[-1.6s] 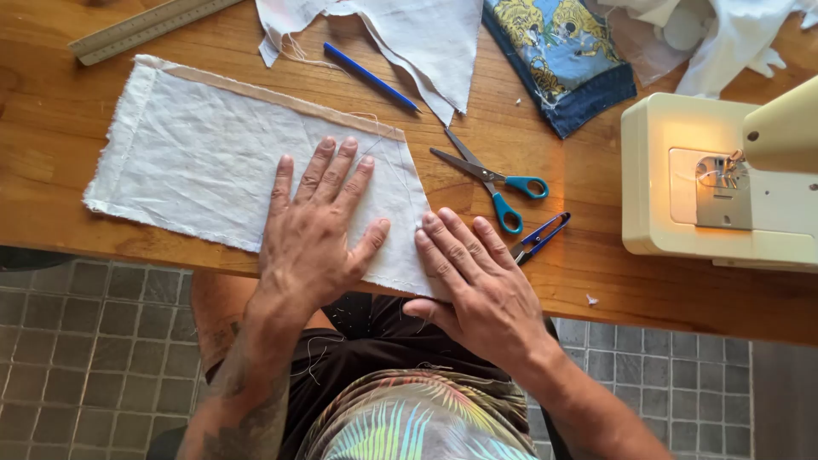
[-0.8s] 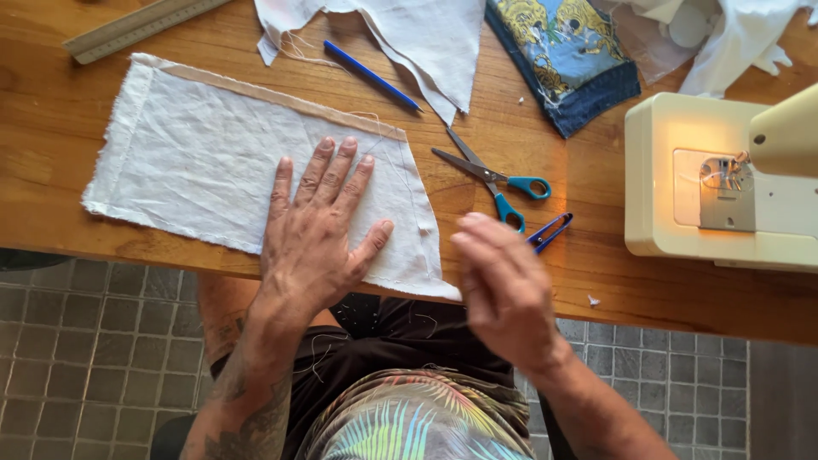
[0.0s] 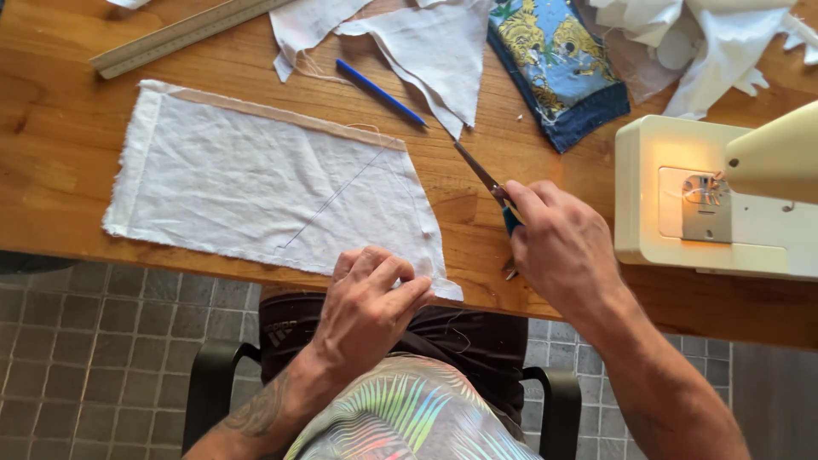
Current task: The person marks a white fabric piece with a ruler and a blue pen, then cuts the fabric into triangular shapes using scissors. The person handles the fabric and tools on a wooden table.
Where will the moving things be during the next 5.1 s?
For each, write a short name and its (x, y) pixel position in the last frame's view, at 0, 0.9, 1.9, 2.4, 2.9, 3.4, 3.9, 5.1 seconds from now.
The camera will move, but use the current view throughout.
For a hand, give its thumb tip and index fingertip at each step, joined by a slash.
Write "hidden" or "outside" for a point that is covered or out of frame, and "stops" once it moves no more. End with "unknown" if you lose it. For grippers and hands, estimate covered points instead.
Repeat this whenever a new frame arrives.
large white fabric panel: (275, 185) (284, 189) (283, 189) (285, 189) stops
teal-handled scissors: (500, 195) (448, 341) (446, 336) (445, 335) (444, 333) (453, 328) (445, 328) (460, 319)
left hand: (434, 288)/(425, 285) (438, 295)/(435, 291) (430, 295)/(432, 296) (428, 294)/(433, 298) (426, 293)/(432, 299) (428, 295)/(439, 285) (422, 300)/(440, 291) (422, 299)/(441, 290)
right hand: (519, 230)/(507, 186) (453, 397)/(436, 358) (450, 388)/(436, 353) (450, 384)/(433, 352) (447, 386)/(433, 349) (461, 383)/(436, 347) (445, 378)/(431, 341) (452, 366)/(447, 328)

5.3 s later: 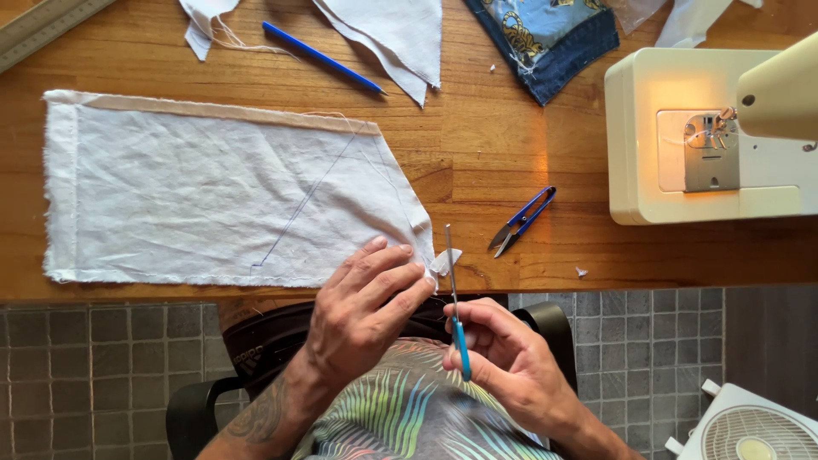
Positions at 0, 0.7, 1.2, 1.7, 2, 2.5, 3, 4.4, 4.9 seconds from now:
large white fabric panel: (236, 194) (197, 208) (191, 208) (179, 209) (181, 209) (229, 230) (235, 254) (300, 253) (316, 235)
teal-handled scissors: (455, 307) (448, 338) (407, 323) (448, 303) (429, 330) (456, 337) (441, 282) (443, 247) (522, 190)
small white fabric strip: hidden (397, 264) (397, 264) (397, 264) (397, 264) (423, 225) (424, 228) (455, 195) (326, 56)
left hand: (415, 297)/(431, 283) (352, 309)/(340, 254) (353, 304)/(365, 279) (361, 313)/(346, 274) (381, 264)/(407, 227) (396, 203)/(390, 185) (365, 232)/(418, 222) (411, 254)/(469, 209) (336, 142)/(328, 91)
right hand: (455, 360)/(446, 314) (461, 376)/(438, 335) (422, 371)/(400, 331) (453, 344)/(438, 297) (448, 381)/(430, 340) (480, 393)/(452, 342) (472, 334)/(440, 283) (482, 296)/(435, 253) (507, 251)/(511, 188)

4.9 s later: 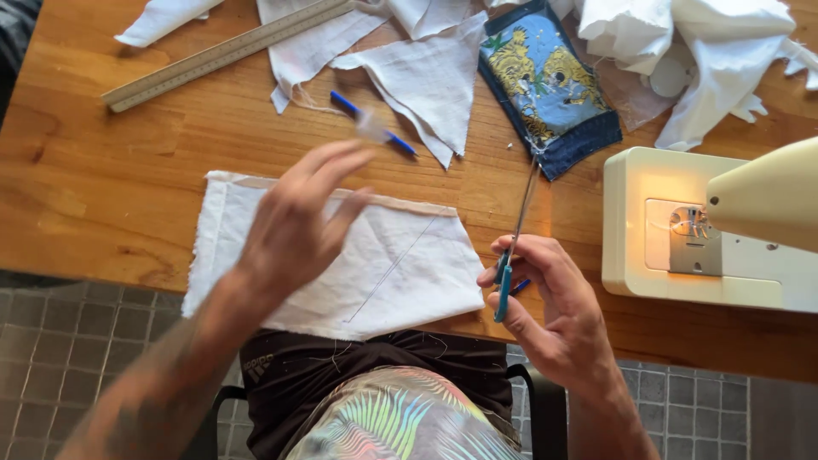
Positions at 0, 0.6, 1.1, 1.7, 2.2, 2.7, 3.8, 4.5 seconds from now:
large white fabric panel: (339, 262) (250, 219) (235, 231) (252, 227) (252, 227) (270, 238) (302, 249) (272, 238)
teal-handled scissors: (511, 249) (478, 211) (471, 214) stops
triangular scale ruler: (227, 52) (227, 52) (227, 52) (191, 12) (172, 151) outside (164, 146) (132, 102)
small white fabric strip: (372, 125) (331, 129) stops
left hand: (368, 191)/(369, 151) (242, 209)/(206, 141) (277, 268)/(255, 168) (143, 28)/(143, 13) (93, 206)/(110, 206) (168, 325)/(190, 367) (202, 239)/(175, 211) (118, 163)/(78, 162)
right hand: (495, 299)/(504, 247) (509, 252)/(497, 239) (423, 257)/(412, 236) (393, 301)/(387, 289) (388, 248)/(382, 242) (193, 160)/(178, 133) (447, 188)/(400, 168) (396, 329)/(403, 287)

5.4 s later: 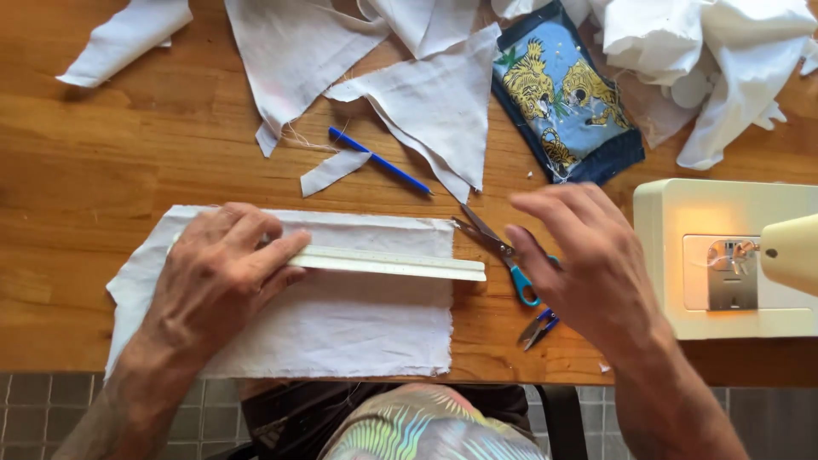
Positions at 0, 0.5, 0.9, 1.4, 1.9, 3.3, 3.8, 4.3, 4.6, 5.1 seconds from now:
triangular scale ruler: (332, 259) (322, 246) (311, 244) (325, 314) (380, 308) (312, 351) (351, 382) (361, 369) (369, 363) (341, 398)
blue pen: (380, 161) (390, 132) (493, 291) (523, 345) (550, 379) (512, 324) (472, 323) (477, 287) (474, 291) (479, 321)
left hand: (305, 267)/(302, 238) (286, 239)/(284, 230) (292, 243)/(288, 233) (317, 304)/(317, 310) (312, 316)/(217, 260) (295, 299)/(337, 278) (334, 306)/(366, 361) (361, 284)/(381, 344) (375, 283)/(390, 344) (328, 303)/(431, 324)
right hand: (507, 228)/(514, 201) (418, 155)/(439, 168) (458, 276)/(459, 258) (480, 337)/(469, 310) (519, 343)/(513, 335) (488, 293)/(475, 277) (433, 303)/(424, 278) (433, 282)/(433, 257) (425, 282)/(427, 261) (451, 302)/(426, 282)

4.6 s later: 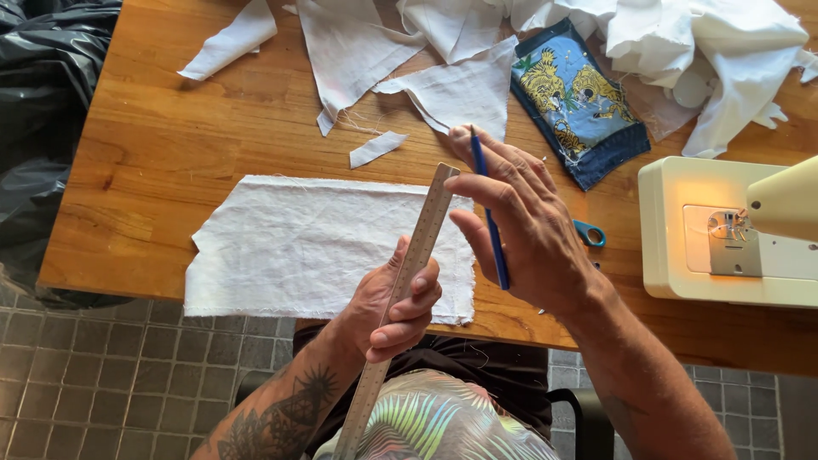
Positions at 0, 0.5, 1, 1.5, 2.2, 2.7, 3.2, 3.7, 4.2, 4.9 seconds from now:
triangular scale ruler: (399, 304) (358, 334) (404, 243) (424, 221) (404, 199) (388, 163) (380, 160) (385, 162) (360, 88) (348, 115)
blue pen: (489, 208) (495, 244) (526, 238) (541, 230) (540, 223) (527, 206) (520, 200) (525, 204) (501, 152) (528, 54)
left hand: (406, 239)/(418, 286) (369, 240)/(454, 275) (224, 213)/(240, 191) (288, 246)/(232, 186) (306, 235)/(299, 212) (291, 203)/(294, 192) (287, 202)/(288, 187) (288, 198)/(289, 188) (255, 128)/(247, 120) (404, 90)/(411, 87)
right hand: (450, 211)/(452, 184) (471, 236)/(450, 220) (504, 238)/(485, 216) (525, 231)/(505, 208) (509, 228)/(504, 211) (501, 204)/(491, 189) (499, 197)/(486, 186) (499, 202)/(490, 190) (472, 139)/(470, 136) (502, 39)/(518, 35)

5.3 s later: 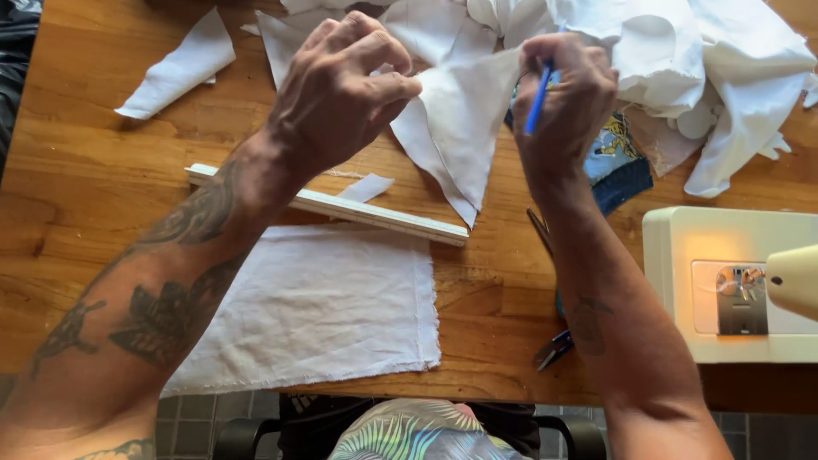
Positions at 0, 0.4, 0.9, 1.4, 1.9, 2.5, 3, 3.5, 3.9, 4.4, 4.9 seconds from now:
triangular scale ruler: (329, 206) (329, 206) (330, 208) (373, 181) stops
blue pen: (538, 98) (662, 200) (458, 248) (462, 267) (450, 290) (511, 239) (484, 253) (484, 252) (507, 243) (421, 393) (410, 396)
white triangular fabric piece: (463, 121) (462, 167) (354, 285) (354, 281) (352, 283) (350, 272) stops
left hand: (419, 78)/(414, 90) (350, 228)/(355, 227) (268, 262)/(272, 264) (264, 249)/(275, 253) (257, 245)/(271, 241) (398, 324)/(390, 267) (416, 350)/(409, 245) (416, 347)/(409, 243) (396, 308)/(396, 245) (347, 359)/(348, 329) (346, 353)/(349, 327)
right hand: (533, 50)/(527, 60) (597, 128)/(632, 157) (446, 242)/(437, 232) (444, 238)/(430, 250) (427, 265)/(423, 272) (469, 231)/(454, 217) (445, 247)/(439, 241) (444, 245)/(439, 237) (462, 240)/(459, 235) (377, 394)/(372, 388) (371, 390)/(367, 383)

